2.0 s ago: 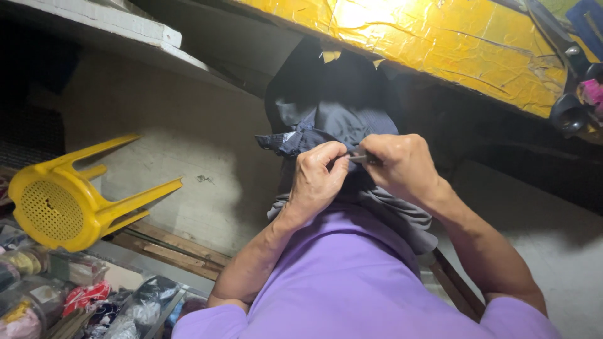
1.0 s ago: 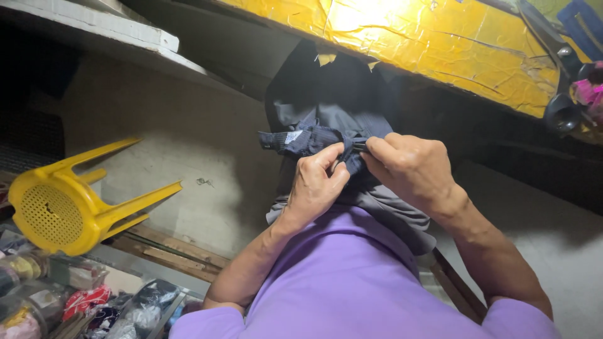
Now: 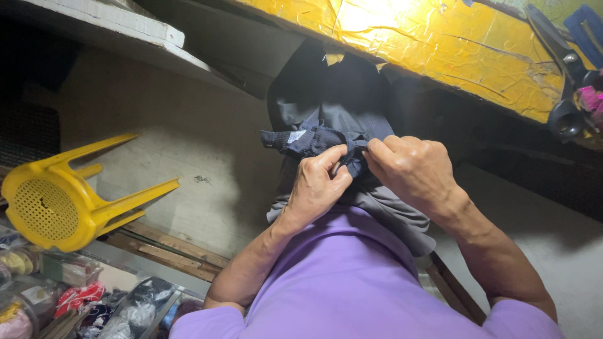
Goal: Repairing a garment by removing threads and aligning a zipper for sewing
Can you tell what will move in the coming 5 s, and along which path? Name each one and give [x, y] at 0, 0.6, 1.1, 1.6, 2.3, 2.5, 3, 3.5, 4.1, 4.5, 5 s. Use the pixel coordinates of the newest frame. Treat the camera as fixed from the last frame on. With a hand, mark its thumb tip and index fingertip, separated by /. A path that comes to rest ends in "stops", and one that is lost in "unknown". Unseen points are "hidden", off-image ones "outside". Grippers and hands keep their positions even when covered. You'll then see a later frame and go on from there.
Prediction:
small red thread snips: [363, 144] [372, 149] [405, 139] [376, 153] [369, 145] [368, 143] [370, 165] [389, 142] [350, 147] [350, 148] [366, 150]
left hand: [344, 167]/[350, 153] [344, 168]/[349, 153] [354, 161]/[352, 172] [346, 163]/[351, 148] [346, 163]/[351, 149] [344, 164]/[350, 150] [355, 159]/[342, 166] [343, 155]/[333, 169] [341, 155]/[330, 169] [341, 156]/[330, 169] [340, 160]/[331, 170]
right hand: [368, 152]/[379, 153] [365, 151]/[373, 147] [372, 143]/[373, 145] [374, 152]/[378, 142] [368, 149]/[376, 152] [368, 145]/[374, 146] [357, 165]/[357, 165] [368, 149]/[376, 133] [356, 154]/[365, 155] [356, 153]/[365, 155] [352, 153]/[355, 151]

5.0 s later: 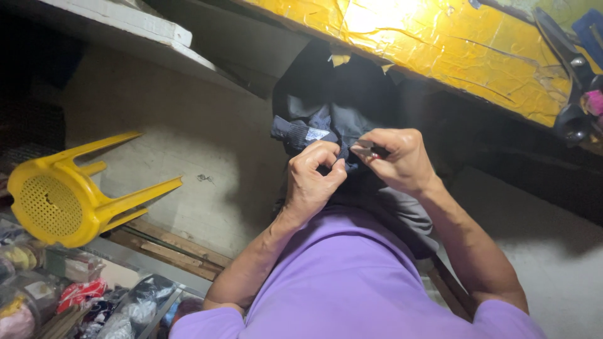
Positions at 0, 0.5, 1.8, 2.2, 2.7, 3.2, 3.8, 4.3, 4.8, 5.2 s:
navy pinstriped trousers: [335, 118] [336, 120] [335, 117] [334, 119] [349, 130] [381, 136] [371, 135] [363, 136] [353, 126] [282, 51]
small red thread snips: [370, 151] [389, 135] [369, 146] [368, 155] [410, 127] outside outside stops
left hand: [344, 161]/[335, 171] [342, 160]/[346, 156] [334, 162]/[336, 148] [332, 151]/[334, 152] [336, 145]/[337, 119] [356, 136]/[379, 120] [365, 121]/[376, 116] [348, 94]/[353, 97] [314, 67]/[320, 82] outside
right hand: [356, 153]/[359, 151] [372, 135]/[376, 139] [358, 150]/[363, 145] [356, 153]/[355, 153] [387, 127]/[390, 131] outside [358, 156]/[387, 135] [407, 132]/[400, 124] [406, 97]/[403, 100] [371, 44]/[373, 37]

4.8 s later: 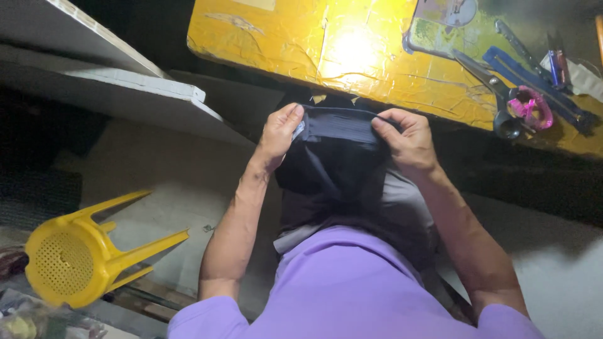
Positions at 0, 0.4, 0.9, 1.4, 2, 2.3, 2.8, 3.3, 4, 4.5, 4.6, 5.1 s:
navy pinstriped trousers: [334, 151] [262, 94] [339, 37] [335, 39] [313, 48] [305, 50] outside outside outside outside stops
blue zipper: [541, 88] [541, 88] [541, 88] [541, 88] [541, 88] [541, 88] [541, 88] [541, 88] [529, 45] [512, 52] [521, 50] [452, 112]
left hand: [298, 110]/[304, 121] outside/[233, 3] outside outside [283, 102]/[254, 88] [239, 94]/[225, 82] outside outside [388, 11]/outside [381, 64]/[394, 45] [390, 80]/[402, 63] [453, 84]/[457, 77]
right hand: [370, 122]/[369, 125] [328, 81]/[329, 77] [418, 73]/[430, 63] [372, 61]/[392, 7] [373, 60]/[391, 10] [372, 62]/[390, 14] [361, 61]/[398, 22] [359, 76]/[393, 37] [509, 65]/[517, 52] [515, 64]/[526, 55] [527, 60]/[534, 55] [464, 99]/[465, 90]

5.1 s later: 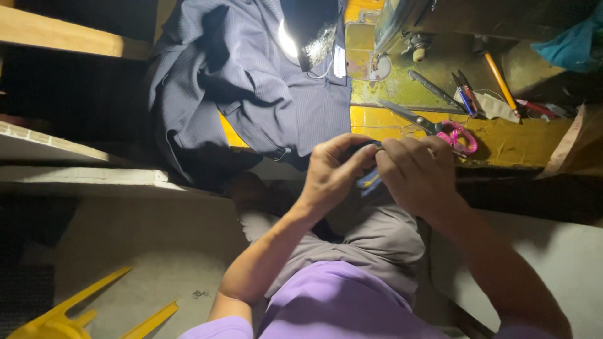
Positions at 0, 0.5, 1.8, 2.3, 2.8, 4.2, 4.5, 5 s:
blue zipper: [371, 177] [360, 147] [348, 111] [349, 132] [356, 136] [361, 217] [374, 197] [384, 164]
large scissors with black and pink handles: [435, 130] [435, 130] [435, 130] [435, 133] [450, 148] [410, 237] [472, 155] [474, 125]
left hand: [371, 148]/[374, 140] [343, 115]/[342, 114] [344, 75]/[330, 88] [361, 114]/[363, 114] [366, 125]/[366, 127] [364, 212]/[354, 220] [372, 195]/[371, 195] [377, 144]/[379, 140]
right hand: [382, 160]/[381, 153] [358, 150]/[358, 152] [353, 132]/[349, 134] [449, 149]/[444, 131] [451, 178]/[451, 153] [412, 262]/[407, 229] [460, 179]/[481, 163] [368, 186]/[364, 174]

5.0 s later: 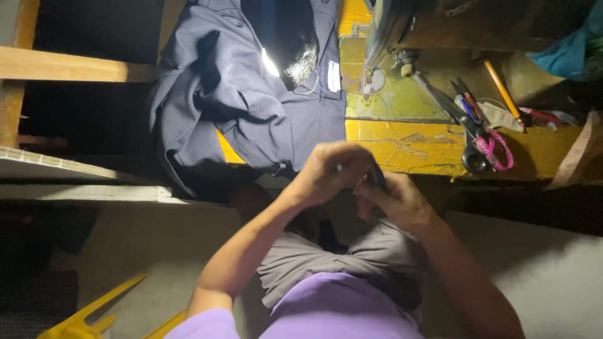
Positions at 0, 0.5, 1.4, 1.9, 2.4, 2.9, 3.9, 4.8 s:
navy pinstriped trousers: [245, 104] [241, 104] [249, 99] [251, 95] [251, 98] [255, 96] [255, 100] [254, 103]
blue zipper: [376, 177] [330, 133] [359, 136] [355, 144] [359, 131] [376, 117] [358, 139] [357, 139]
left hand: [365, 159]/[366, 155] [329, 74]/[343, 63] [352, 70]/[346, 72] [360, 89]/[364, 73] [352, 84]/[358, 71] [359, 75]/[357, 73] [308, 62]/[309, 67] [325, 101]/[332, 106]
right hand: [359, 200]/[355, 188] [335, 140]/[333, 121] [357, 147]/[358, 118] [351, 155]/[357, 125] [361, 144]/[363, 123] [379, 112]/[377, 109] [365, 105]/[373, 106] [361, 106]/[367, 107]

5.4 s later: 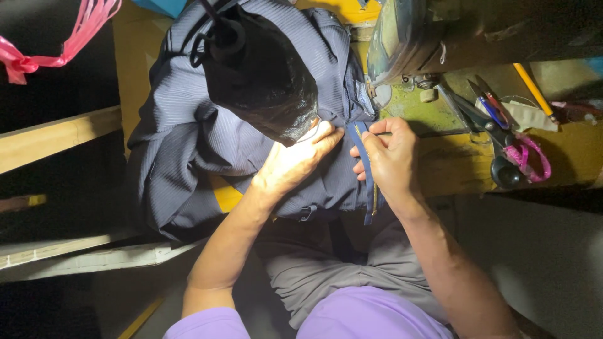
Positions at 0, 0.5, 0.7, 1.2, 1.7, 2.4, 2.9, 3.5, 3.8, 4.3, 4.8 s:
navy pinstriped trousers: [240, 141] [242, 141] [241, 143] [243, 143] [243, 142] [243, 142] [245, 145] [278, 158] [247, 157] [256, 156] [255, 157]
blue zipper: [367, 171] [368, 173] [368, 172] [368, 172] [368, 171] [368, 172] [364, 163] [367, 170] [381, 217] stops
left hand: [326, 140]/[341, 134] [327, 141]/[350, 130] [325, 142]/[348, 131] [322, 139]/[341, 134] [324, 138]/[340, 134] [326, 140]/[349, 131] [327, 140]/[354, 128] [328, 79]/[339, 58] [325, 147]/[328, 147] [353, 158]/[355, 147] [356, 148]/[367, 133]
right hand: [368, 134]/[372, 130] [365, 139]/[368, 135] [365, 144]/[363, 140] [364, 145]/[361, 139] [365, 145]/[362, 139] [367, 146]/[363, 139] [360, 154]/[358, 143] [365, 157]/[366, 147] [363, 154]/[365, 144] [363, 154]/[366, 153] [365, 153]/[367, 147]

